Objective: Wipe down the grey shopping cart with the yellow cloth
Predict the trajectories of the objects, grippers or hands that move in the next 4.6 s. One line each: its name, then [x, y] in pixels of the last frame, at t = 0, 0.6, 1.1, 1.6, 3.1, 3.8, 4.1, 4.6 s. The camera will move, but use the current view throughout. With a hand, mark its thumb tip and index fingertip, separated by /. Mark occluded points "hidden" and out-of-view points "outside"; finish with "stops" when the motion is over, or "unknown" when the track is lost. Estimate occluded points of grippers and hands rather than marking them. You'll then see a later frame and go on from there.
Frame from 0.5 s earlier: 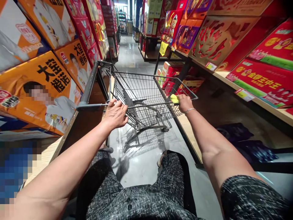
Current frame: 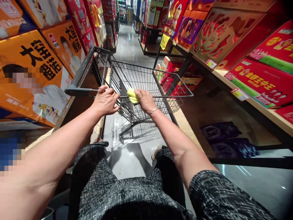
grey wire shopping cart: [136, 93] [134, 92] [140, 95] [142, 96] [142, 96] [140, 96] [142, 95] [142, 92]
yellow cloth: [133, 95] [164, 98] [146, 106] [151, 125] [178, 115] [150, 104] [190, 119] [162, 108]
left hand: [121, 106]/[120, 101] [120, 103]/[117, 96] [136, 103]/[137, 99] [135, 97]/[134, 98] [132, 98]/[133, 91] [131, 99]/[133, 92] [136, 97]/[137, 90] [145, 99]/[145, 95]
right hand: [141, 98]/[134, 92] [169, 102]/[166, 96] [149, 114]/[142, 108] [154, 129]/[149, 127] [177, 124]/[176, 113] [156, 114]/[151, 101] [192, 127]/[189, 115] [166, 116]/[162, 105]

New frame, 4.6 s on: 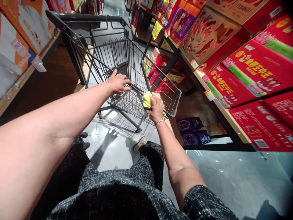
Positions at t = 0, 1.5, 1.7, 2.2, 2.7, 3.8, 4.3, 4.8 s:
grey wire shopping cart: [129, 81] [120, 89] [120, 89] [120, 89] [119, 90] [112, 98] [110, 98] [108, 96]
yellow cloth: [147, 100] [140, 122] [138, 123] [134, 142] [131, 137] [139, 126] [105, 144] [118, 127]
left hand: [131, 89]/[131, 84] [131, 109]/[127, 102] [130, 110]/[125, 102] [129, 110]/[124, 103] [124, 107]/[118, 102] [106, 121]/[115, 117] [89, 117]/[102, 113] [79, 112]/[90, 106]
right hand: [151, 108]/[148, 97] [136, 130]/[131, 120] [134, 133]/[127, 123] [130, 144]/[126, 142] [134, 143]/[128, 137] [141, 135]/[140, 122] [109, 149]/[101, 149] [116, 137]/[108, 131]

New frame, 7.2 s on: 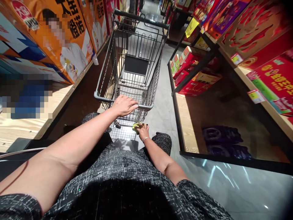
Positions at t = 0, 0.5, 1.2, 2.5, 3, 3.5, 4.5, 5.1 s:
grey wire shopping cart: [134, 80] [133, 80] [133, 79] [149, 85] [154, 84] [156, 86] [157, 88] [153, 90]
yellow cloth: [137, 126] [153, 102] [153, 82] [142, 119] [133, 122] [136, 107] [134, 103] [128, 122]
left hand: [138, 106]/[137, 104] [138, 111]/[137, 104] [138, 112]/[136, 107] [133, 102]/[131, 103] [128, 96]/[130, 94] [136, 99]/[137, 93] [127, 94]/[131, 101] [123, 94]/[124, 100]
right hand: [139, 129]/[135, 128] [155, 111]/[154, 100] [156, 86]/[153, 83] [139, 124]/[139, 117] [138, 123]/[133, 122] [141, 114]/[136, 102] [143, 110]/[138, 98] [130, 125]/[126, 122]

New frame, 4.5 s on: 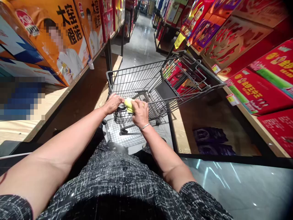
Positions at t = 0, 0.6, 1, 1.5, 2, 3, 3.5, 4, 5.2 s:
grey wire shopping cart: [150, 92] [147, 94] [147, 93] [145, 94] [142, 93] stops
yellow cloth: [129, 105] [123, 125] [135, 105] [127, 116] [158, 101] [182, 101] [149, 101] [139, 114] [177, 107]
left hand: [122, 96]/[126, 104] [118, 97]/[119, 103] [114, 98]/[117, 97] [125, 103]/[126, 102] [117, 97]/[116, 101] [111, 92]/[112, 95] [131, 99]/[133, 98] [128, 105]/[132, 98] [119, 97]/[124, 94]
right hand: [138, 112]/[132, 101] [125, 128]/[121, 125] [137, 109]/[133, 103] [128, 121]/[123, 119] [159, 108]/[157, 99] [182, 110]/[183, 98] [148, 109]/[144, 103] [142, 117]/[138, 114] [176, 112]/[175, 106]

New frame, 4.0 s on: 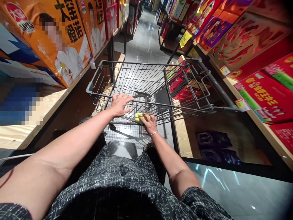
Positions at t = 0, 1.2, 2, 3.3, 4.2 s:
grey wire shopping cart: [146, 96] [145, 95] [142, 94] [146, 93] [147, 90]
yellow cloth: [141, 117] [182, 111] [171, 104] [152, 120] [210, 103]
left hand: [130, 108]/[135, 100] [121, 100]/[126, 97] [126, 102]/[133, 93] [139, 104]/[146, 97] [143, 101]/[147, 92]
right hand: [144, 120]/[140, 117] [181, 117]/[180, 111] [167, 113]/[168, 102] [158, 125]/[153, 118] [218, 110]/[213, 103]

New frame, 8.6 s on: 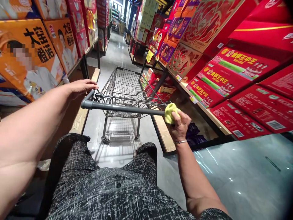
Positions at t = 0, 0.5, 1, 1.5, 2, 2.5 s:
grey wire shopping cart: [125, 95] [124, 94] [121, 97] [118, 96] [118, 93] [119, 96]
yellow cloth: [171, 113] [140, 105] [164, 96] [142, 107] [137, 99] [131, 101]
left hand: [102, 87]/[98, 86] [138, 117]/[132, 110] [123, 108]/[115, 109] [92, 84]/[90, 84] [127, 113]/[120, 104] [106, 112]/[108, 99]
right hand: [172, 122]/[169, 113] [149, 112]/[140, 104] [165, 101]/[162, 97] [145, 111]/[140, 104] [143, 101]/[137, 99] [136, 103]/[132, 101]

